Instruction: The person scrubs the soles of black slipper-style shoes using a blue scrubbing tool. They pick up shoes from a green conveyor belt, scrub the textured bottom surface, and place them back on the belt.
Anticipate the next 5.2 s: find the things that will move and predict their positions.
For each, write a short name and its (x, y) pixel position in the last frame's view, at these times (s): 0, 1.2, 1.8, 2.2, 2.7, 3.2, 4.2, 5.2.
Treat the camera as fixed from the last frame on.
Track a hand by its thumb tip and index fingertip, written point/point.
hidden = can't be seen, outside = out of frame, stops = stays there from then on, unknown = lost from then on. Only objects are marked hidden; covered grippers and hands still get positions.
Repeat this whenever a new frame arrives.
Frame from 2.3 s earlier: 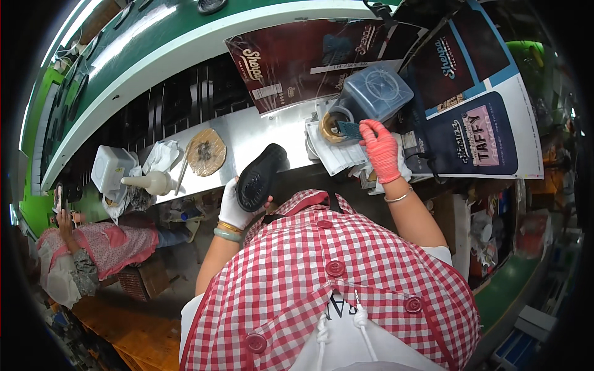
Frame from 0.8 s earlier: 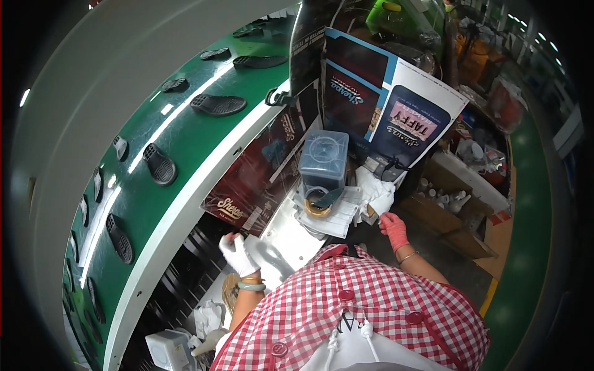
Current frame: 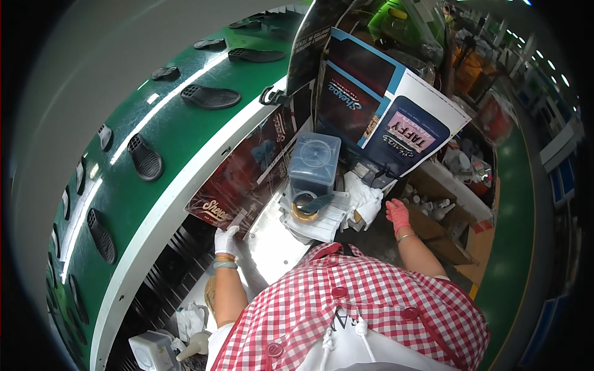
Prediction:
dark red printed cardboard sheet: (251, 172) (248, 180) (254, 177) (255, 177) (255, 175) (257, 174) (256, 173) (263, 176)
left hand: (237, 228)/(232, 219) (240, 232)/(235, 220) (242, 229)/(237, 217) (245, 229)/(239, 217) (244, 228)/(237, 215) (246, 230)/(241, 216) (246, 228)/(239, 215) (250, 228)/(248, 221)
right hand: (387, 202)/(390, 199) (357, 159)/(356, 155) (283, 103)/(260, 90) (289, 99)/(286, 95) (291, 95)/(289, 92) (292, 94)/(289, 91) (287, 95)/(283, 87) (291, 90)/(281, 83)

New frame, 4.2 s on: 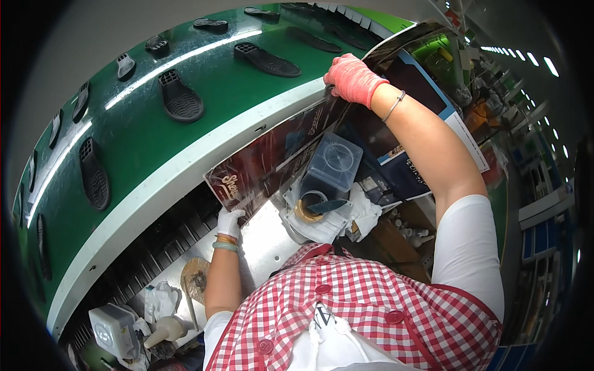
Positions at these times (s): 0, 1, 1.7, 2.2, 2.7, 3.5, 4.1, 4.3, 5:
dark spring clamp: (330, 88) (332, 88) (334, 87) (333, 83) (334, 85) (384, 151) (370, 151) (355, 134) hidden
left hand: (243, 212)/(239, 197) (250, 213)/(249, 206) (238, 204)/(237, 196) (239, 202)/(237, 193) (243, 207)/(239, 195) (243, 213)/(240, 204) (230, 215)/(229, 201) (230, 216)/(227, 201) (234, 217)/(231, 199)
right hand: (337, 92)/(334, 83) (342, 89)/(334, 79) (343, 88)/(335, 78) (342, 86)/(334, 76) (341, 84)/(334, 73) (386, 162)/(392, 142) (371, 159)/(376, 147) (358, 142)/(359, 130) (358, 116)/(358, 106)

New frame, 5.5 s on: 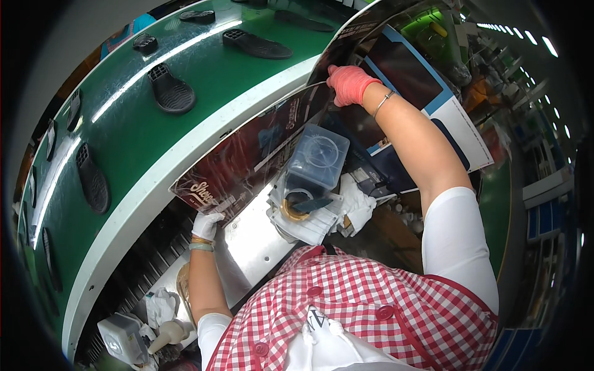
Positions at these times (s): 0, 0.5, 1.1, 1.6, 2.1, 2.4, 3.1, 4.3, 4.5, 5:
dark red printed cardboard sheet: (253, 159) (251, 155) (251, 157) (245, 162) (236, 161) (240, 161) (265, 159) (263, 156) (257, 153) (246, 160)
dark spring clamp: hidden hidden hidden hidden hidden hidden hidden (349, 133) (349, 140) (348, 162)
left hand: (221, 217)/(217, 200) (219, 215)/(215, 201) (220, 213)/(217, 199) (222, 215)/(218, 201) (218, 217)/(217, 205) (225, 222)/(222, 212) (231, 222)/(227, 213) (233, 221)/(233, 215) (227, 217)/(229, 213) (220, 222)/(223, 222)
right hand: (343, 99)/(337, 87) (337, 100)/(334, 88) (334, 104)/(332, 91) (326, 102)/(327, 96) (319, 107)/(318, 95) (323, 106)/(321, 95) (353, 109)/(351, 95) (358, 142)/(360, 126) (361, 147)/(363, 132) (357, 171)/(360, 155)

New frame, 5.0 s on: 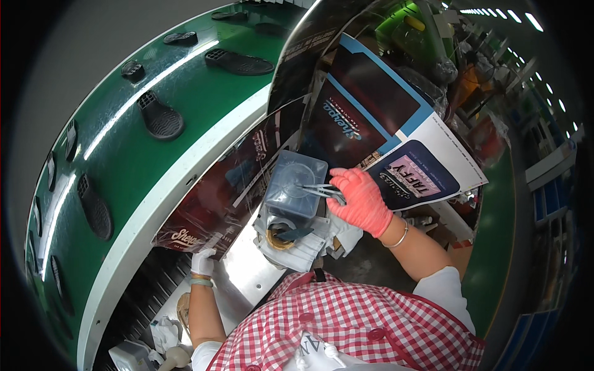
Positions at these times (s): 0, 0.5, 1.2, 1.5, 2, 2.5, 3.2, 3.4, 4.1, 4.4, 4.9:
dark red printed cardboard sheet: (232, 188) (220, 196) (223, 200) (226, 187) (229, 180) (235, 183) (244, 187) (250, 194) (249, 187) stops
dark spring clamp: (324, 191) (344, 207) (343, 200) (349, 206) (349, 222) (339, 236) (325, 231) (323, 224) (322, 138) (304, 126) hidden
left hand: (213, 251)/(216, 251) (210, 260)/(209, 255) (210, 261)/(210, 258) (216, 254)/(214, 246) (219, 251)/(214, 239) (214, 243)/(209, 229) (226, 252)/(224, 236) stops
right hand: (335, 199)/(336, 183) (350, 217)/(355, 203) (346, 212)/(352, 196) (352, 217)/(358, 201) (352, 234)/(362, 217) (346, 246)/(353, 229) (336, 240)/(340, 224) (336, 231)/(339, 215) (341, 147)/(339, 125) (329, 130)/(320, 113) (284, 117)/(284, 109)

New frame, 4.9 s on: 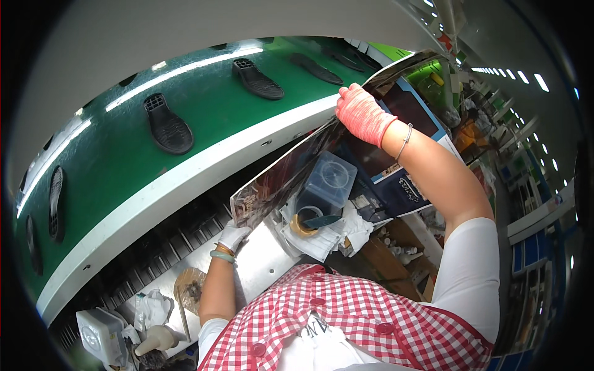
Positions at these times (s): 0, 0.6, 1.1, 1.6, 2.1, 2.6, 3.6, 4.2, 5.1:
dark red printed cardboard sheet: (285, 176) (287, 178) (287, 182) (267, 177) (253, 174) (254, 198) (272, 204) (290, 209) (283, 206)
left hand: (251, 230)/(250, 218) (254, 231)/(256, 222) (237, 233)/(244, 219) unknown
right hand: (351, 119)/(351, 114) (341, 120)/(338, 114) (341, 129)/(335, 122) (372, 216)/(373, 209) (379, 251)/(377, 247) (375, 236)/(370, 236) (373, 237)/(372, 240) stops

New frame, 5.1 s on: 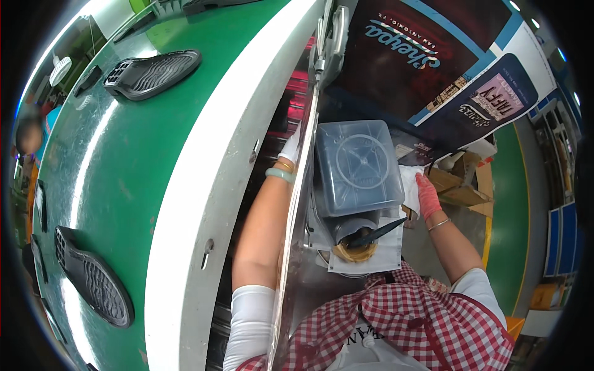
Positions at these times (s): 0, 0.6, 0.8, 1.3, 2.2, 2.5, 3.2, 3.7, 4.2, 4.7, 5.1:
dark red printed cardboard sheet: (299, 213) (267, 213) (253, 206) (253, 206) (253, 209) (254, 222) (267, 229) (267, 229) (267, 229) (271, 234) (275, 211)
left hand: (310, 144)/(315, 128) (277, 185)/(270, 168) (253, 233)/(242, 217) (255, 288)/(247, 271) (269, 284)/(265, 276) (270, 288)/(261, 275) (276, 319)/(254, 310) (387, 303)/(376, 292) (382, 314)/(373, 304) (288, 303)/(263, 300) (287, 285)/(264, 275)
right hand: (417, 176)/(413, 172) (410, 170)/(403, 167) (418, 176)/(410, 174) (440, 173)/(435, 170) (449, 132)/(448, 132) (453, 132)/(452, 132) (439, 210)/(436, 203) (438, 292)/(426, 290) (424, 305)/(414, 305) (397, 323)/(392, 322) (404, 315)/(402, 315)

